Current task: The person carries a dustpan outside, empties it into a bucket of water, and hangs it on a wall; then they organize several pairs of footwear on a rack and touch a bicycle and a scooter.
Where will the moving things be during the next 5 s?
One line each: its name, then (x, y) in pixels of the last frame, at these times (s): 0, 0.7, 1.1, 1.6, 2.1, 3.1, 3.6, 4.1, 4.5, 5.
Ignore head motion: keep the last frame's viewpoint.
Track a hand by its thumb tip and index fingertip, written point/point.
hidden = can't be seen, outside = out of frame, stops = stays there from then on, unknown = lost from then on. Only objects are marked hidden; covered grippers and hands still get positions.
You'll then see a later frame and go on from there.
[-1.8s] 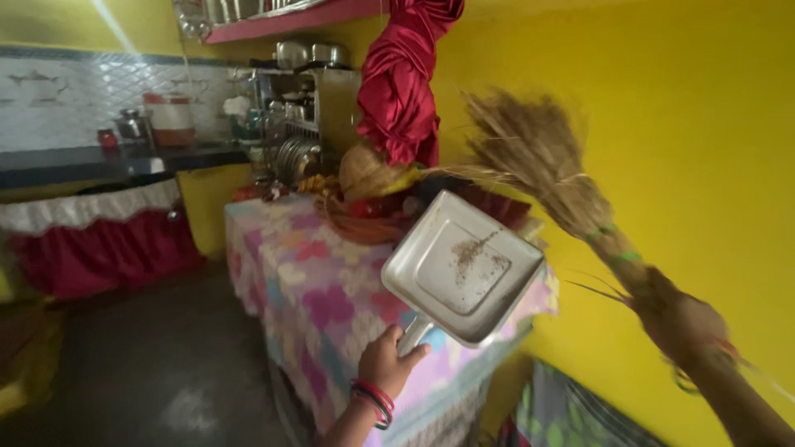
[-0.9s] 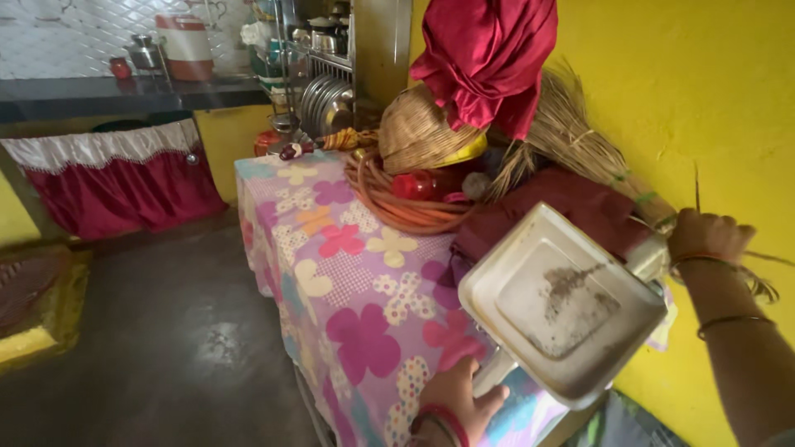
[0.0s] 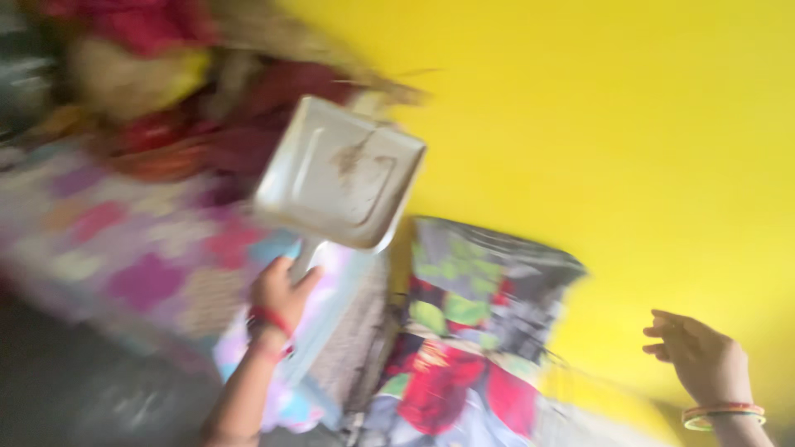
steel dustpan: (340, 176) outside outside outside hidden hidden hidden hidden hidden hidden
left hand: (323, 271)/(301, 273) outside outside outside outside unknown
right hand: (670, 326)/(658, 313) outside unknown

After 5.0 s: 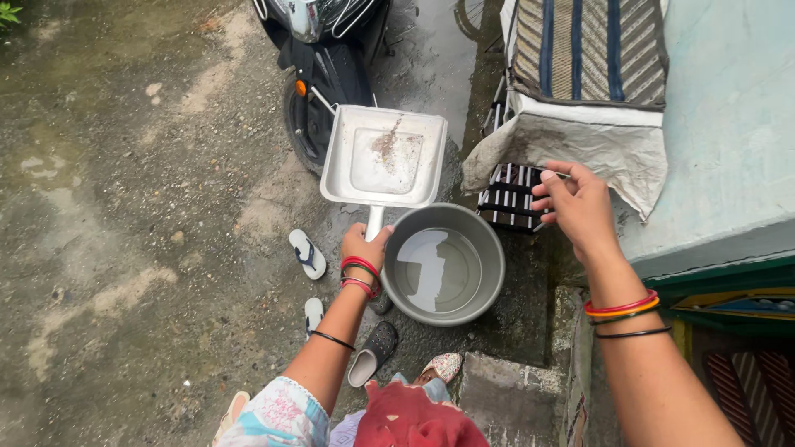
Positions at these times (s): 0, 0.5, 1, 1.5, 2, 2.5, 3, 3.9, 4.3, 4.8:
steel dustpan: (384, 158) (406, 166) (368, 214) (362, 197) (338, 198) (352, 245) (352, 215) (355, 222) (353, 230) (348, 219)
left hand: (391, 227)/(377, 238) (393, 227)/(391, 249) (360, 272)/(358, 290) (360, 260)/(351, 274) (341, 243)/(335, 255) (350, 267)/(352, 276) (352, 252)/(347, 258) (355, 250)/(353, 257) (356, 257)/(355, 262) (350, 253)/(348, 258)
right hand: (545, 177)/(544, 168) (570, 228)/(573, 214) (547, 317)/(553, 297) (513, 271)/(516, 262) (460, 262)/(459, 264) (463, 280)/(462, 283) (386, 237)/(380, 237) (420, 239)/(418, 238) (443, 257)/(436, 261) (464, 273)/(462, 278)

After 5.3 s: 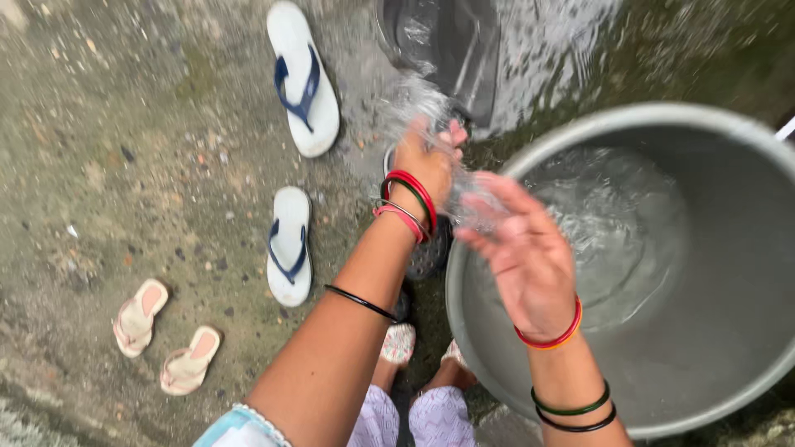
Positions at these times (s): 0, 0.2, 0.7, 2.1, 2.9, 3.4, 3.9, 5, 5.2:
steel dustpan: (441, 52) (452, 59) (428, 87) hidden hidden hidden hidden hidden hidden
left hand: (449, 134)/(445, 114) (433, 152)/(441, 136) (381, 215)/(391, 195) unknown
right hand: (521, 241)/(509, 206) (604, 238)/(601, 231) (496, 215)/(461, 201) unknown

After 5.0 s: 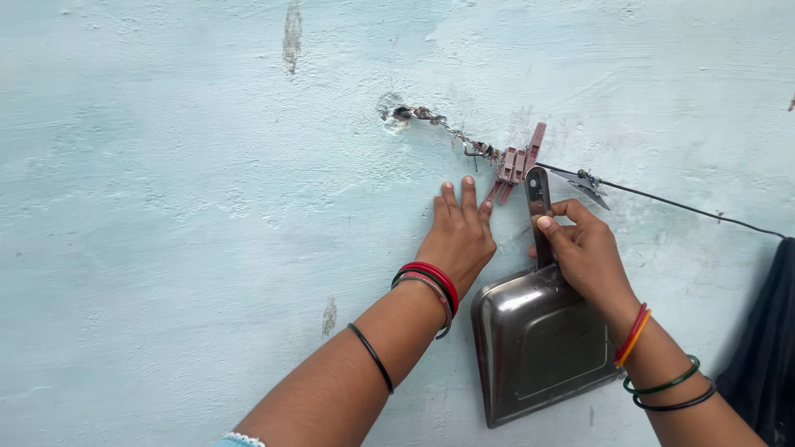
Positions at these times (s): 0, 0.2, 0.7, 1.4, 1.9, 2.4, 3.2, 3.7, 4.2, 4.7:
steel dustpan: (547, 341) (541, 347) (478, 337) (454, 335) (442, 322) (449, 345) hidden hidden hidden hidden
left hand: (473, 232)/(483, 197) (447, 216)/(465, 193) (399, 226)/(416, 212) (332, 222)/(358, 179) (343, 233)/(353, 186) outside unknown
right hand: (540, 220)/(539, 224) (531, 216)/(531, 224) (480, 189)/(477, 205) (465, 191)/(461, 214) (465, 214)/(477, 216) (295, 424)/(297, 393) unknown

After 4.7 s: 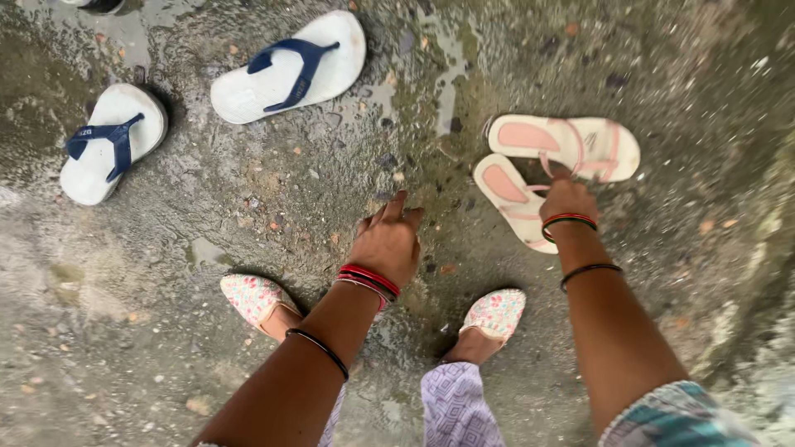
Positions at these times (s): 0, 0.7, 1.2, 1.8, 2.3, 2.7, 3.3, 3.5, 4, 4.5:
cream sandal with pink straps: (515, 205) outside outside outside outside outside outside hidden hidden hidden
cream sandal with pink straps: (564, 147) outside outside outside outside outside outside hidden hidden hidden
left hand: (409, 245)/(419, 212) outside outside outside outside outside outside outside unknown
right hand: (557, 192)/(561, 165) (71, 166)/(48, 138) outside outside outside outside outside unknown

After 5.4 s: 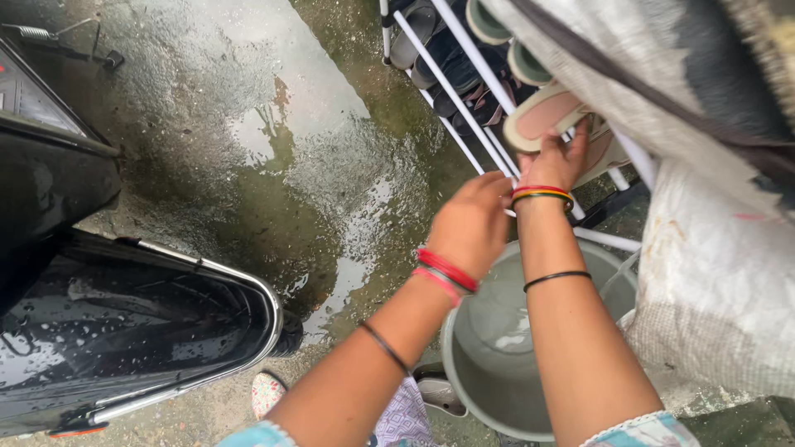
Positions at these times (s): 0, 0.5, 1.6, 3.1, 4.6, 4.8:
cream sandal with pink straps: (556, 114) (558, 136) (589, 111) hidden hidden hidden
dark grey clog: (522, 445) (522, 445) (522, 445) (522, 445) (401, 421) (393, 362)
dark grey clog: (440, 392) (440, 392) (440, 392) (440, 392) outside (390, 417)
left hand: (506, 206)/(513, 184) (417, 213)/(423, 192) (443, 211)/(451, 186) (429, 445)/(428, 434) (374, 398)/(377, 392) (352, 382)/(356, 373)
right hand: (554, 132)/(576, 117) (537, 178)/(561, 157) (592, 155)/(590, 151) outside (415, 436)/(415, 434) (405, 384)/(408, 381)

